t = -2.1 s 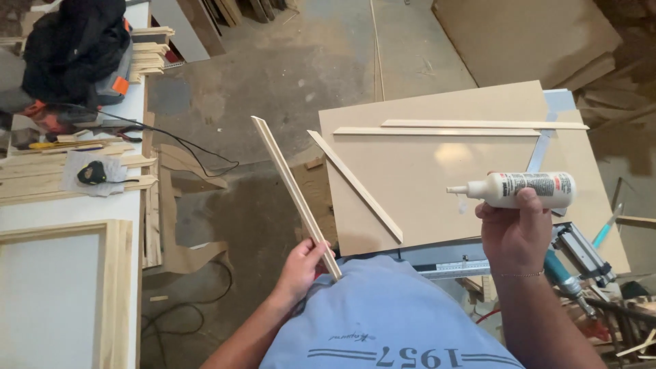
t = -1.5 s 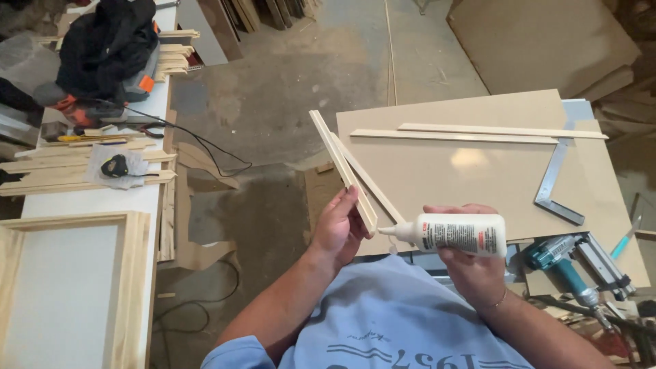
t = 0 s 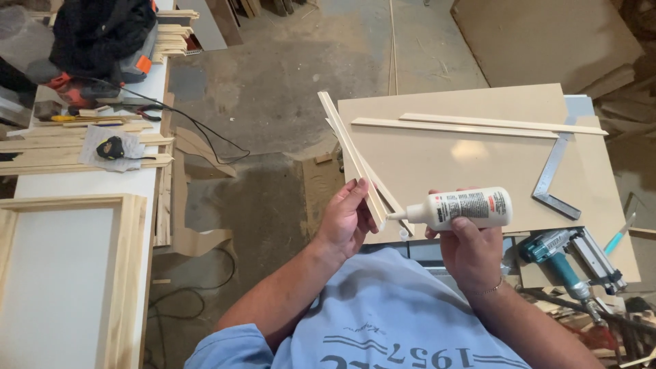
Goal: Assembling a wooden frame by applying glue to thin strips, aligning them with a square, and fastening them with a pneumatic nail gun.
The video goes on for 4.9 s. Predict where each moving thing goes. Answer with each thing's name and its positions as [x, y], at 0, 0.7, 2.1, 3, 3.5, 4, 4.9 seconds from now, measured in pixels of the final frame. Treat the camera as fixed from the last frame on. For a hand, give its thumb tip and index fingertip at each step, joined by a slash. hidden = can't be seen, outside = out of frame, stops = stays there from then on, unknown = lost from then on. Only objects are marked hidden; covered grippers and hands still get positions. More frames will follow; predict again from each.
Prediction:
white glue bottle: [462, 209] [453, 212] [602, 195] [611, 186] [615, 182] stops
short mitered wooden strip: [352, 164] [352, 162] [373, 150] [394, 137] [426, 163] [473, 126] [551, 92]
left hand: [363, 180]/[373, 188] [364, 178]/[373, 188] [352, 209]/[351, 206] [364, 199]/[363, 198] [365, 175]/[374, 170] [409, 144]/[420, 118] [373, 206]/[367, 202]
right hand: [454, 224]/[459, 192] [450, 227]/[450, 195] [596, 195]/[597, 197] [604, 171]/[605, 174] [534, 150]/[543, 138] [474, 140]/[473, 133] [550, 100]/[543, 95]

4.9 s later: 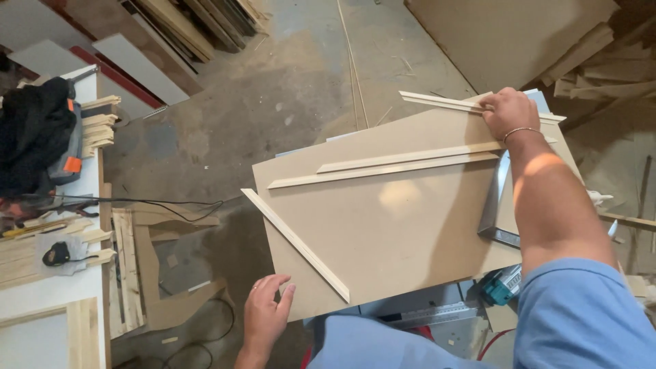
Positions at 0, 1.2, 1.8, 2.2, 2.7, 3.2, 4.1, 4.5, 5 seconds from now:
short mitered wooden strip: [482, 108] [454, 128] stops
short mitered wooden strip: [296, 244] [296, 244] [296, 244] [296, 244] [296, 244] [296, 244] [296, 244] [304, 241] [309, 238]
long mitered wooden strip: [386, 170] [401, 178] [340, 209] [345, 205] [355, 219] [485, 255] [494, 247] [476, 251] [446, 263]
metal try square: [495, 200] [495, 200] [491, 203] [420, 211] [374, 189] stops
left hand: [292, 287]/[290, 280] [346, 315]/[345, 289] [276, 270]/[268, 269] [277, 276]/[274, 273] [292, 272]/[284, 259] [349, 304]/[353, 293] [347, 311]/[342, 305] [347, 290]/[350, 280] [342, 299]/[343, 291]
right hand: [487, 112]/[480, 107] [417, 179]/[425, 183] [476, 229]/[499, 214] [399, 239]/[411, 233] [354, 257]/[357, 255] [437, 265]/[433, 264] [418, 279]/[418, 284] [425, 283]/[425, 287] [396, 306]/[405, 297]

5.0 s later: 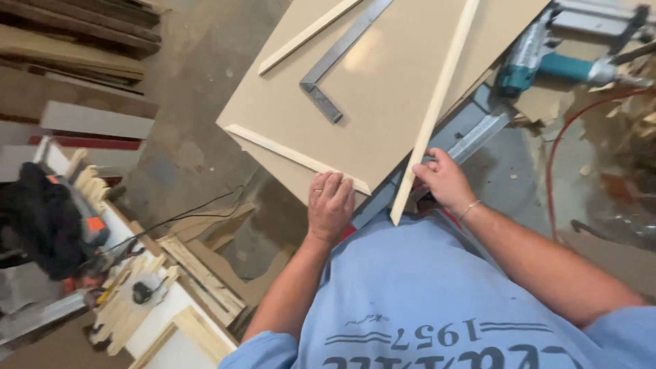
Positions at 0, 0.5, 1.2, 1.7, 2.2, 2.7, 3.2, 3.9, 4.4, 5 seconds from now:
short mitered wooden strip: [297, 158] [294, 162] [296, 165] [296, 165] [296, 166] [296, 168] [303, 171] [285, 189] [313, 176] [391, 151]
long mitered wooden strip: [439, 97] [434, 88] [419, 116] [413, 120] [412, 119] [415, 113] [470, 79] [258, 209] [158, 216] [244, 139]
left hand: [355, 189]/[351, 181] [347, 196]/[345, 189] [354, 196]/[352, 192] [349, 195]/[354, 194] [351, 196]/[355, 196] [352, 196]/[355, 197] [362, 200]/[363, 199] [223, 231]/[220, 229] [201, 236]/[208, 236] [292, 162]/[290, 165]
right hand: [413, 168]/[419, 155] [403, 165]/[416, 154] [388, 173]/[409, 146] [385, 174]/[405, 146] [384, 174]/[404, 146] [384, 175]/[407, 148] [430, 207]/[445, 182] [340, 183]/[334, 175] [341, 174]/[344, 169] [400, 151]/[414, 143]

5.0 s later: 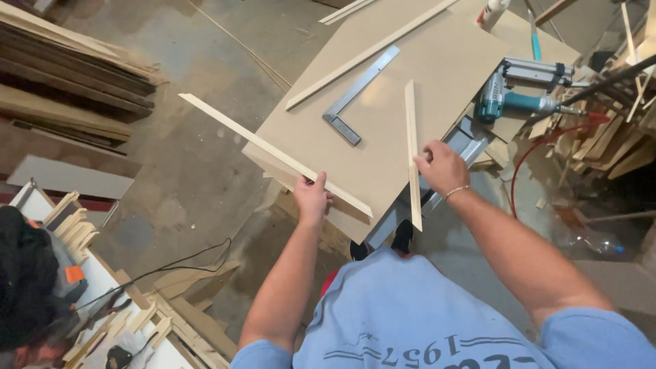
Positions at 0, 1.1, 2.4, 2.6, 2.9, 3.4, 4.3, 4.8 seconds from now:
short mitered wooden strip: [413, 155] [418, 139] [424, 135] [423, 138] [422, 142] [421, 143] [417, 148] [416, 150]
long mitered wooden strip: [277, 155] [305, 155] [313, 158] [313, 162] stops
left hand: [321, 174]/[317, 179] [364, 218]/[368, 211] [391, 194]/[391, 194] stops
right hand: [416, 161]/[426, 154] [414, 196]/[418, 194] [411, 182]/[421, 160] [411, 182]/[421, 159] [409, 183]/[420, 160] [409, 185]/[419, 161] [408, 196]/[408, 201] [405, 196]/[405, 199]

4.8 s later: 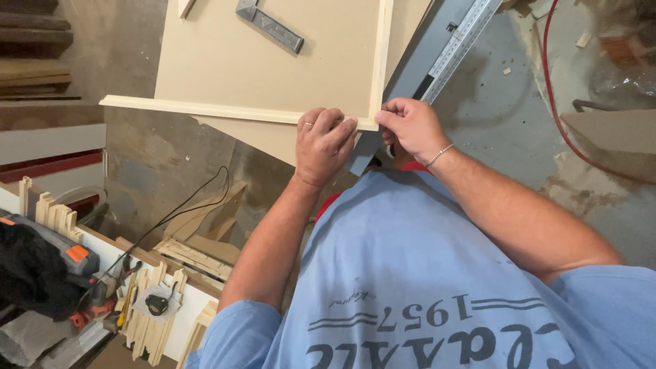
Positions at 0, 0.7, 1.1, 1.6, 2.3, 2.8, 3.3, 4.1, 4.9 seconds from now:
long mitered wooden strip: [238, 113] [237, 113] [238, 113] [255, 115] [257, 115] [254, 113] [254, 114] [251, 113] [243, 111]
left hand: [355, 127]/[355, 124] [354, 127]/[355, 126] [354, 128]/[354, 126] [363, 132]/[357, 123] [383, 131]/[360, 130] [380, 131]/[360, 126] [379, 131]/[360, 123] [365, 119]/[376, 101] [367, 121]/[373, 105]
right hand: [378, 114]/[379, 115] [377, 113]/[378, 116] [377, 114]/[380, 118] [373, 113]/[378, 116] [373, 113]/[377, 116] [373, 113]/[377, 116] [373, 112]/[377, 117] [382, 133]/[387, 120] [372, 129]/[389, 133]

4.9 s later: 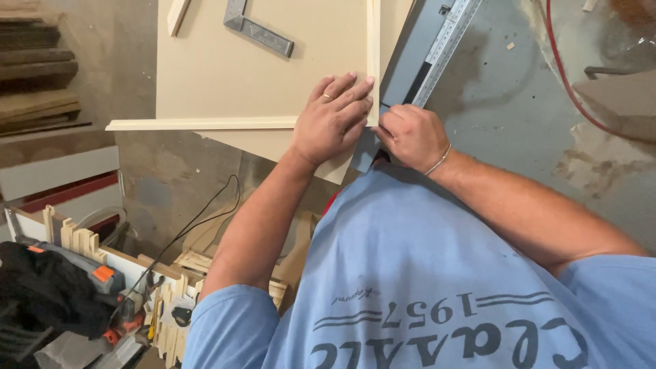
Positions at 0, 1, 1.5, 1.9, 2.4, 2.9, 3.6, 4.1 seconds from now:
short mitered wooden strip: [373, 41] outside [379, 8] [376, 15] [377, 22] [369, 37] [366, 40] [366, 42]
long mitered wooden strip: [242, 124] [237, 123] [254, 109] [271, 118] [289, 128] [311, 119] stops
teal and silver pneumatic nail gun: hidden outside outside [486, 68] [477, 146] [438, 151] [433, 148] [431, 149]
right hand: [373, 127]/[391, 129] outside unknown

